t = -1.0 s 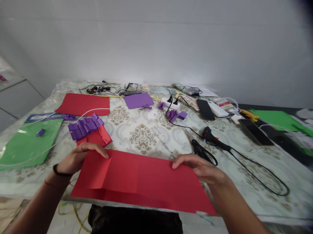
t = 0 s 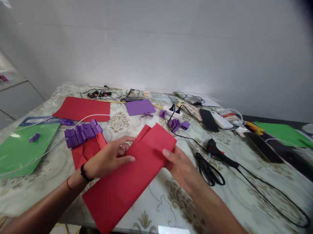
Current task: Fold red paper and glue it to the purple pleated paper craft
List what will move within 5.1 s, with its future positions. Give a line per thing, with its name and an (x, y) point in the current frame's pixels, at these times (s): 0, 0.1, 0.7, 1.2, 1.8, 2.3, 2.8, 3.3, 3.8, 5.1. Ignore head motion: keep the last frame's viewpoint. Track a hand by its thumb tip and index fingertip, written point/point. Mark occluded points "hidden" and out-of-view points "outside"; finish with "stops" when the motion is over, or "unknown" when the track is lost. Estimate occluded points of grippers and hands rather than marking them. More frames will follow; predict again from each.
creased red paper sheet: (131, 174) (129, 173) (135, 171) (135, 173) (138, 178) (140, 179) (151, 164) (162, 150) (160, 154) (156, 162)
left hand: (137, 158)/(138, 143) (133, 161)/(138, 146) (132, 159)/(123, 163) (133, 160)/(134, 149) (138, 156)/(135, 167) (138, 156)/(136, 167) (145, 136)/(139, 148) (149, 111)/(126, 131) (149, 112)/(148, 103) (141, 114)/(149, 107)
right hand: (160, 148)/(155, 138) (166, 148)/(163, 134) (163, 163)/(162, 163) (162, 152)/(163, 146) (150, 160)/(149, 164) (152, 155)/(153, 165) (161, 140)/(155, 142) (184, 110)/(169, 111) (178, 111)/(166, 119) (175, 107)/(163, 121)

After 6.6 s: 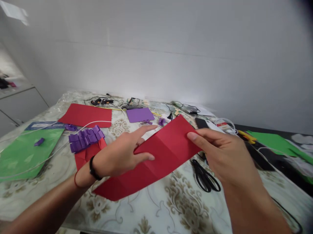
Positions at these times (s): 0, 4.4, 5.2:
creased red paper sheet: (152, 159) (135, 186) (135, 187)
left hand: (153, 154)/(156, 125) (117, 188)/(128, 175) (116, 196)/(132, 184)
right hand: (185, 133)/(182, 137) (169, 193)/(160, 175) (158, 193)/(146, 183)

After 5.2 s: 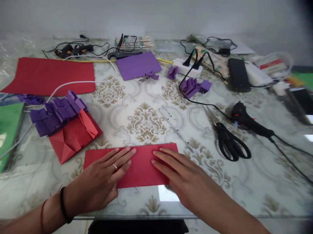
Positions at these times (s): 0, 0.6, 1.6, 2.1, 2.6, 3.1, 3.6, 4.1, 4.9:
creased red paper sheet: (137, 167) (135, 166) (135, 166) (135, 167) (136, 166) (136, 166) (136, 166) (135, 166) (142, 162)
left hand: (113, 179)/(133, 164) (119, 178)/(139, 166) (126, 186)/(140, 171) (123, 182)/(142, 169) (124, 181)/(143, 173) (127, 182)/(143, 163) (128, 184)/(148, 170) (130, 182)/(150, 173) (132, 170)/(147, 158)
right hand: (166, 171)/(151, 161) (145, 172)/(140, 153) (136, 178)/(140, 154) (147, 177)/(142, 153) (188, 176)/(188, 151) (137, 182)/(141, 153) (144, 183)/(148, 152) (182, 174)/(188, 148) (147, 175)/(144, 152)

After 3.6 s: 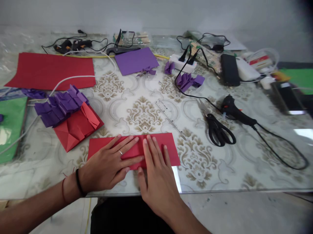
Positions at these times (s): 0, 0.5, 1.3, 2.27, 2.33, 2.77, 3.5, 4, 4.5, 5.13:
creased red paper sheet: (135, 152) (135, 152) (140, 148) (140, 148) (141, 148) (138, 149) (137, 148) (142, 148) (140, 147) (130, 179)
left hand: (128, 167)/(145, 154) (130, 166)/(148, 157) (132, 156)/(145, 145) (131, 155)/(146, 145) (131, 157)/(146, 147) (130, 155)/(145, 148) (134, 162)/(140, 151) (131, 161)/(144, 150) (137, 171)/(144, 150) unknown
right hand: (143, 166)/(145, 139) (176, 157)/(180, 134) (145, 160)/(142, 139) (125, 161)/(122, 139) (123, 162)/(119, 139) (109, 163)/(100, 141) (141, 153)/(136, 140) (149, 151)/(144, 135) (159, 155)/(156, 137) (146, 206)/(142, 206)

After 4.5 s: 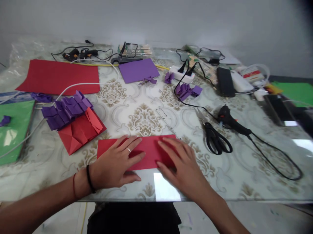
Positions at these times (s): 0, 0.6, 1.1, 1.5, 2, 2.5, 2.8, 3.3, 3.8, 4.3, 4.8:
creased red paper sheet: (141, 153) (131, 184) (147, 176) (127, 152) (145, 136) (150, 135) (151, 136) (163, 82) (143, 118) (163, 105) (157, 88)
right hand: (159, 161)/(157, 144) (146, 211)/(142, 211) (158, 170)/(153, 179) (222, 140)/(223, 149) (153, 125)/(151, 132) (171, 120)/(171, 127) (199, 115)/(200, 126) (244, 64)/(236, 75) (190, 62)/(176, 89) unknown

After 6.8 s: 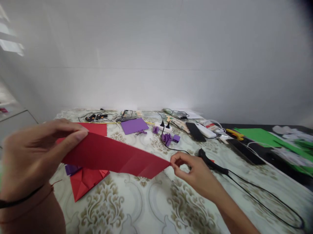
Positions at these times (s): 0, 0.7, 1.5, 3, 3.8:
creased red paper sheet: (117, 157) (140, 155) (161, 161) (147, 181) (140, 195)
left hand: (79, 129)/(76, 129) (133, 145)/(137, 147) unknown
right hand: (175, 166)/(174, 169) (141, 150)/(142, 153) (169, 144)/(170, 149) (162, 205)/(157, 181) (177, 218)/(170, 219)

